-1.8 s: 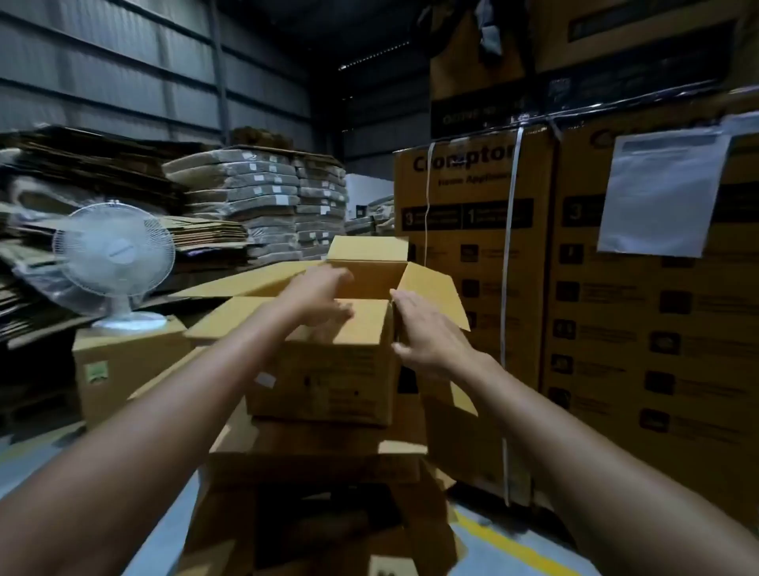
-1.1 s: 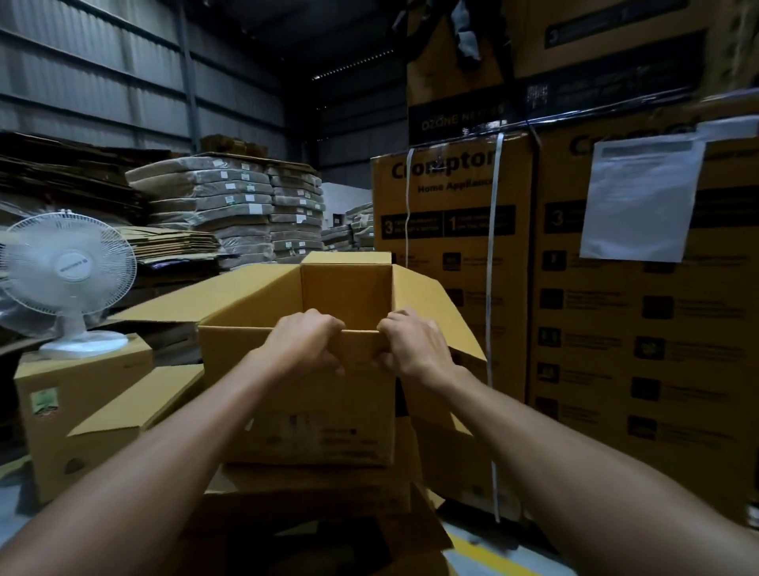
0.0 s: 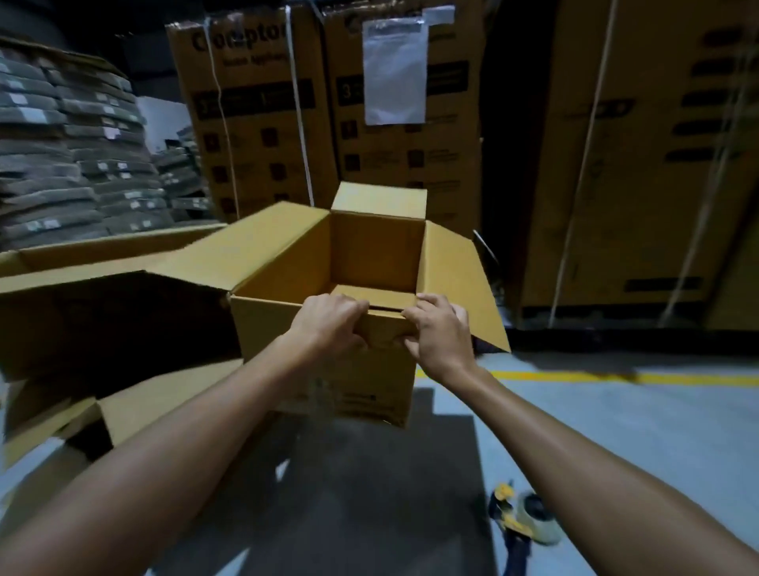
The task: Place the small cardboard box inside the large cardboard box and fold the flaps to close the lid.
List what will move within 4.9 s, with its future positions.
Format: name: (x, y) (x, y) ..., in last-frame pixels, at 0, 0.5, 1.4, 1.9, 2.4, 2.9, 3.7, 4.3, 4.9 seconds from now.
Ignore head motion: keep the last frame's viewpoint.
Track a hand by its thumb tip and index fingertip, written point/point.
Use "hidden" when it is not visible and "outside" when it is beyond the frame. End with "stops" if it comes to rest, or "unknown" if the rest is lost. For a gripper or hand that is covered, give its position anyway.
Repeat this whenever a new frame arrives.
brown cardboard box: (350, 297) (382, 436) (368, 475) (363, 480) (374, 464) (377, 450) (377, 484) (379, 454) (376, 445)
left hand: (370, 335)/(364, 311) (405, 481)/(397, 453) outside/(349, 559) (357, 544)/(338, 565) (365, 495)/(348, 450) (375, 528)/(364, 500) (387, 563)/(369, 535) (361, 393)/(351, 384) (341, 394)/(328, 382)
right hand: (402, 337)/(403, 315) (429, 475)/(429, 452) outside/(448, 564) (441, 542)/(436, 540) (426, 475)/(430, 489) (404, 535)/(403, 519) outside/(410, 553) (402, 412)/(414, 396) (416, 407)/(420, 377)

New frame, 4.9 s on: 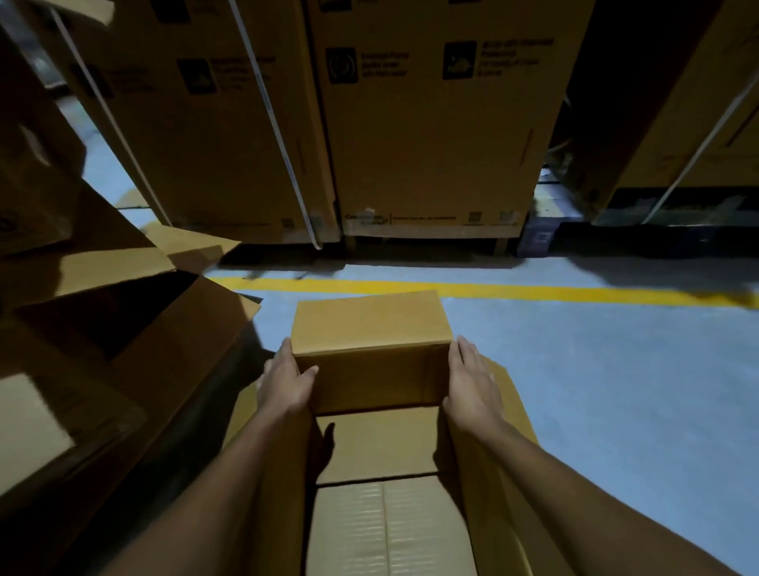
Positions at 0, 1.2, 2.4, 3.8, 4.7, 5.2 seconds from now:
brown cardboard box: (382, 457) (518, 521) outside outside outside outside
left hand: (314, 365)/(289, 339) (412, 336)/(442, 356) (452, 497)/(437, 444) outside outside outside
right hand: (452, 390)/(461, 335) (619, 329)/(576, 358) (543, 514)/(551, 429) outside outside outside

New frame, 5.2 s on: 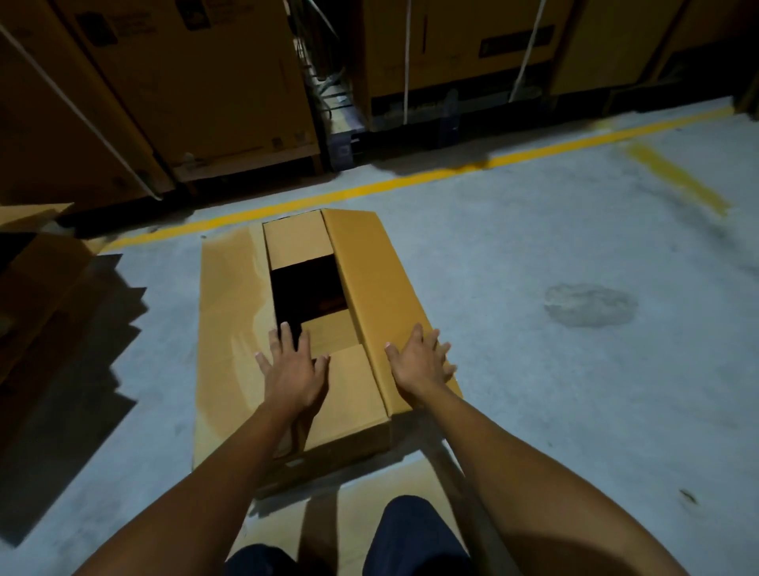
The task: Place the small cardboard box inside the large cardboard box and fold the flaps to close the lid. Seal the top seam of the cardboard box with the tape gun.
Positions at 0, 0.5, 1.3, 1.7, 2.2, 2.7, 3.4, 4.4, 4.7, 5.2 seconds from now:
brown cardboard box: (302, 344) (301, 342) (273, 345) (276, 338) (267, 315) (279, 318) (331, 316) (262, 334) (244, 324) (287, 334)
orange and black tape gun: hidden hidden (394, 327) (394, 327) (394, 327) (394, 327) (394, 327) (394, 327) (394, 327) (418, 305)
left hand: (324, 349)/(303, 326) (303, 354)/(281, 326) (274, 391)/(267, 362) (301, 411)/(302, 370) (246, 316)/(241, 293) (231, 279)/(203, 268) (288, 315)/(254, 301) (239, 308)/(243, 310) (273, 286)/(278, 295) (405, 293)/(399, 264)
right hand: (388, 342)/(422, 325) (403, 324)/(435, 313) (287, 394)/(292, 365) (311, 406)/(314, 390) (256, 324)/(271, 298) (280, 296)/(277, 270) (333, 341)/(327, 326) (244, 321)/(256, 325) (282, 307)/(284, 307) (429, 312)/(433, 321)

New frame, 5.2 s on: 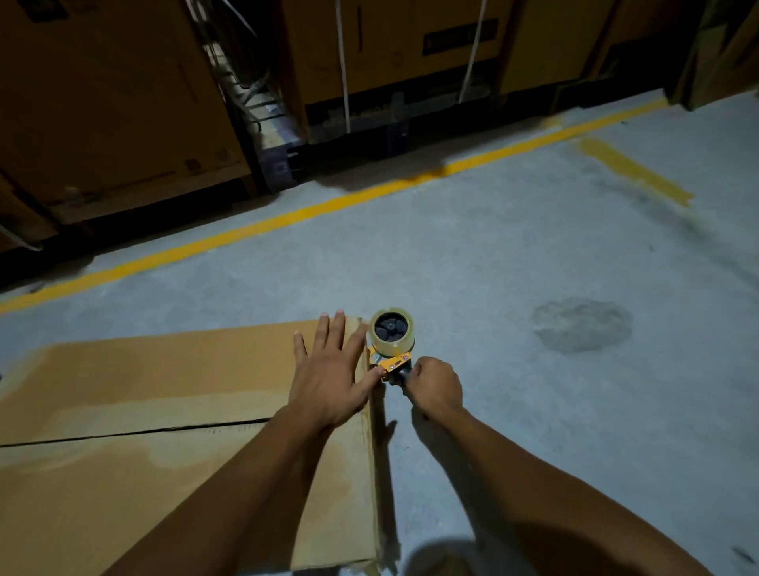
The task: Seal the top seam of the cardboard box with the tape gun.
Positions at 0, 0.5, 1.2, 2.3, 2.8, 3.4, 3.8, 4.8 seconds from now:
orange and black tape gun: (393, 356) (391, 355) (430, 292) (125, 400) (71, 429) (28, 432) (45, 450) (44, 464)
left hand: (378, 365)/(364, 320) (373, 364)/(367, 318) (417, 330)/(387, 301) outside/(5, 497) outside outside outside (3, 544)/(32, 513)
right hand: (409, 371)/(416, 380) (395, 380)/(407, 380) (423, 318)/(434, 326) (108, 464)/(131, 452) (55, 483)/(63, 468) (10, 481)/(30, 461) (32, 488)/(56, 463) (19, 519)/(41, 513)

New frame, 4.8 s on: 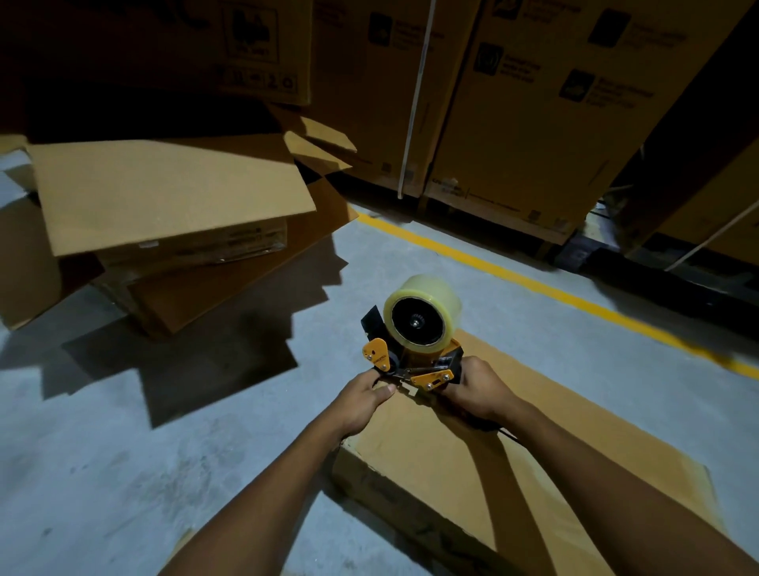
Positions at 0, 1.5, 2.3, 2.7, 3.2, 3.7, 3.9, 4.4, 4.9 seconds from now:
orange and black tape gun: (417, 354) (490, 411) (547, 456) (593, 493) (604, 506) (671, 553) (670, 553) outside outside
left hand: (395, 385)/(396, 375) (432, 418)/(436, 379) (513, 479)/(500, 464) (513, 476)/(516, 432) (571, 525)/(560, 495) outside/(611, 549) outside/(610, 549) outside/(641, 539) outside/(682, 568)
right hand: (430, 385)/(438, 392) (525, 458)/(545, 468) (603, 513)/(616, 524) (646, 559)/(655, 570) (670, 573)/outside outside outside outside outside

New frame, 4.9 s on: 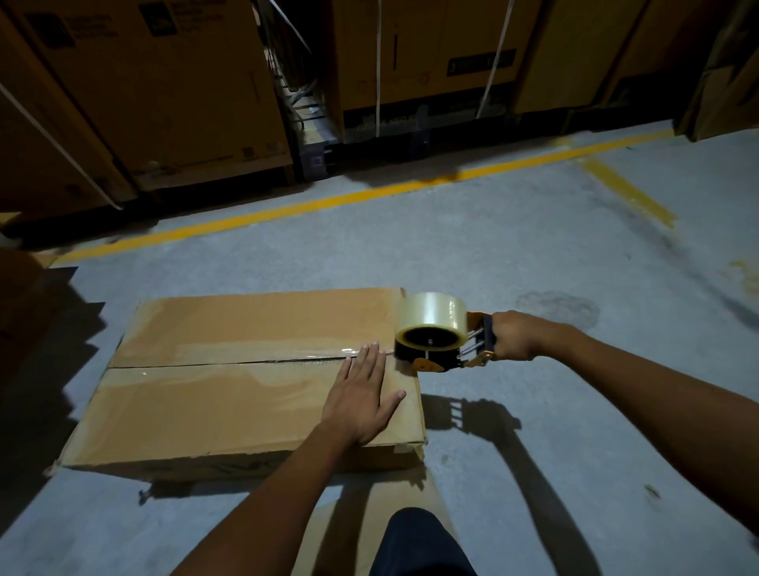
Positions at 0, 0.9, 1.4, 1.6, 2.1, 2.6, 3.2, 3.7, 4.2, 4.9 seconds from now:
brown cardboard box: (251, 380) (251, 380) (251, 380) (251, 380) (251, 380) (251, 380) (269, 378) (258, 343) (270, 315) (312, 306)
orange and black tape gun: (442, 338) (462, 358) (461, 364) stops
left hand: (400, 387)/(379, 346) (422, 381)/(423, 345) (429, 359)/(407, 369) (426, 361)/(404, 370) (420, 351)/(418, 315) (303, 383)/(293, 346) (171, 384)/(167, 359) (158, 379)/(144, 360) (236, 385)/(225, 369) (367, 343)/(360, 318)
right hand: (485, 357)/(493, 353) (482, 396)/(495, 391) (445, 385)/(450, 388) (440, 387)/(443, 392) (434, 338)/(429, 337) (356, 358)/(382, 334) (212, 409)/(238, 364) (237, 423)/(204, 365) (306, 367)/(295, 336) (423, 369)/(427, 357)

